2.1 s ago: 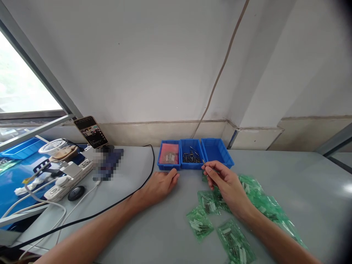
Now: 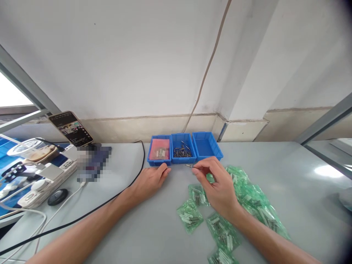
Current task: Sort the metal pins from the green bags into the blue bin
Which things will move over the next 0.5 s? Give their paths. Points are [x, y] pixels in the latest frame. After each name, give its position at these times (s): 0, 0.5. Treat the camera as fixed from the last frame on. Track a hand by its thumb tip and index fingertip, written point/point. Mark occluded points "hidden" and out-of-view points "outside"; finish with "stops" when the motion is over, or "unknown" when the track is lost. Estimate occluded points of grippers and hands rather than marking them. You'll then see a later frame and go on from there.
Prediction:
small metal pin: [190, 166] [195, 155]
right hand: [196, 168]/[195, 171] [197, 155]/[196, 163]

